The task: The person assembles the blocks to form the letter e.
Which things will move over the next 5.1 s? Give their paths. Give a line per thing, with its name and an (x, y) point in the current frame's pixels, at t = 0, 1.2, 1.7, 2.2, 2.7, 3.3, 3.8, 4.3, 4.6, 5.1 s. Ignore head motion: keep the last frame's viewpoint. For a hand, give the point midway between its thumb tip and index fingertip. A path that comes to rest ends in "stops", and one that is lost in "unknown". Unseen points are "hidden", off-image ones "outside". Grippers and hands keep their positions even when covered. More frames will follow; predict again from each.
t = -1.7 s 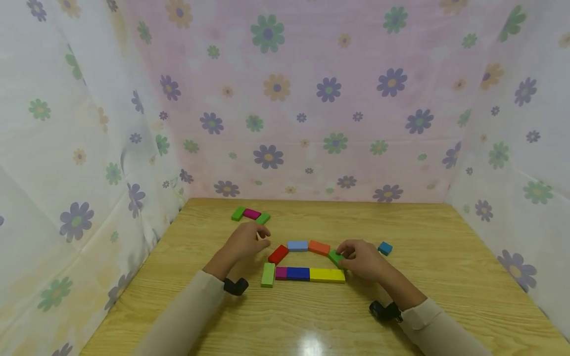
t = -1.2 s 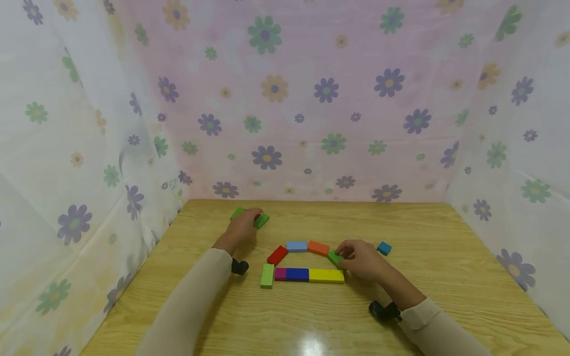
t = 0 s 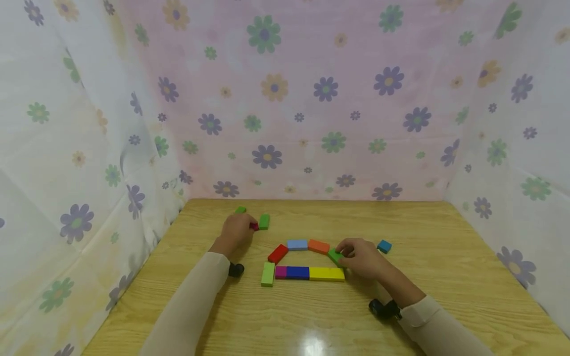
magenta rectangular block: (254, 226) (250, 250) (260, 259) (271, 283) (274, 300) stops
left hand: (259, 229) (258, 252) (269, 263) (279, 287) (282, 304) (280, 297) (275, 296) stops

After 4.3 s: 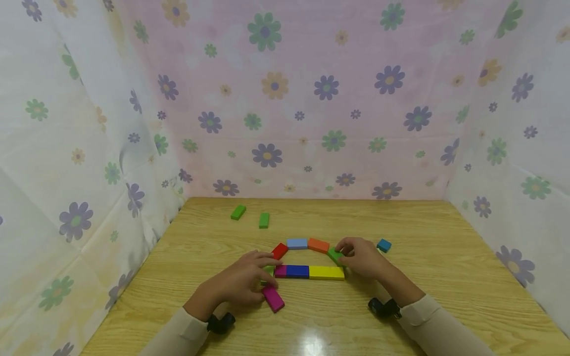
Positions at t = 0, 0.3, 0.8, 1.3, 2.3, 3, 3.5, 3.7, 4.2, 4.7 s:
left hand: (276, 294) (276, 294) (275, 294) (276, 290) (274, 235) (267, 220) (267, 225) (267, 226) (272, 221) (277, 225)

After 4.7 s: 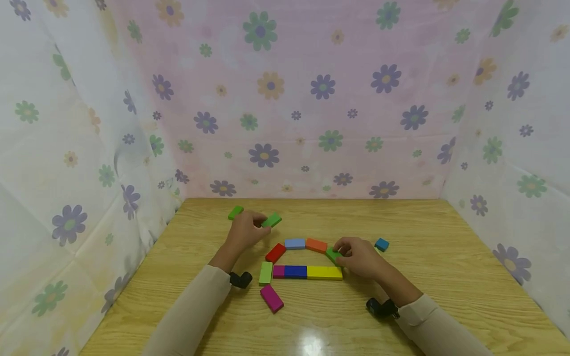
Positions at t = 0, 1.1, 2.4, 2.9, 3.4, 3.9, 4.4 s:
green rectangular block: (272, 222) (296, 276) (299, 312) stops
left hand: (275, 225) (291, 278) (294, 315) stops

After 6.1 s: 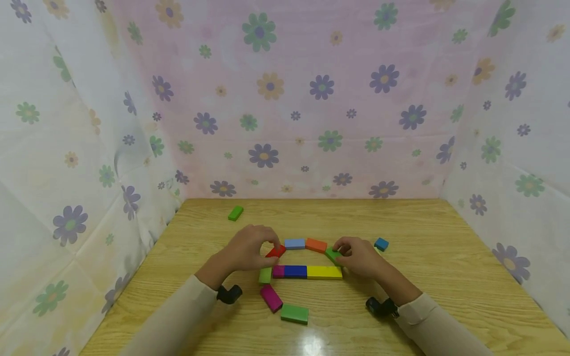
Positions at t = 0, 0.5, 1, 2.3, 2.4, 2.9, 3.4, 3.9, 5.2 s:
green rectangular block: (235, 213) (235, 212) (236, 212) (247, 211) (250, 210) (269, 218) (300, 249) (324, 292) (326, 301)
left hand: (283, 257) (263, 221) (244, 212) (248, 215) (251, 215) (268, 224) (299, 255) (322, 294) (323, 323)

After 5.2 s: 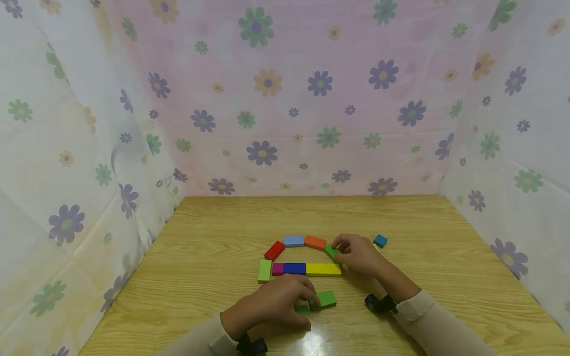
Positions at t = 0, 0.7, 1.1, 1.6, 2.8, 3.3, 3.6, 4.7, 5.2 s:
small blue square block: (380, 240) (380, 240) (380, 240) hidden (381, 242) (383, 238) (372, 243) (342, 291) (340, 297)
right hand: (339, 254) (339, 254) (339, 254) (354, 239) (387, 243) (387, 240) (378, 246) (351, 297) (349, 302)

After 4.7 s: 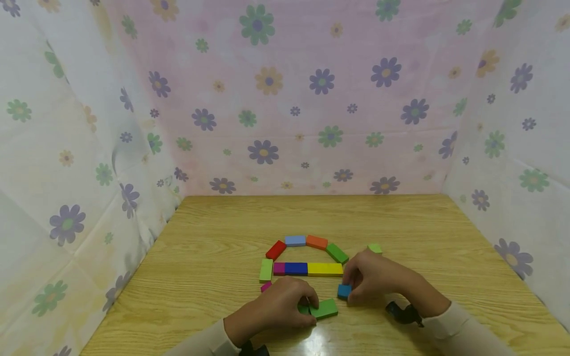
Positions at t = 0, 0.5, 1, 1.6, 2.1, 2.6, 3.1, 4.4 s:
small lime square block: (375, 248) (375, 248) (375, 248) (375, 248) (375, 248) (375, 248) (375, 249) (358, 284)
right hand: (352, 297) (351, 302) (352, 306) (355, 310) (362, 275) (381, 247) (381, 252) (365, 282)

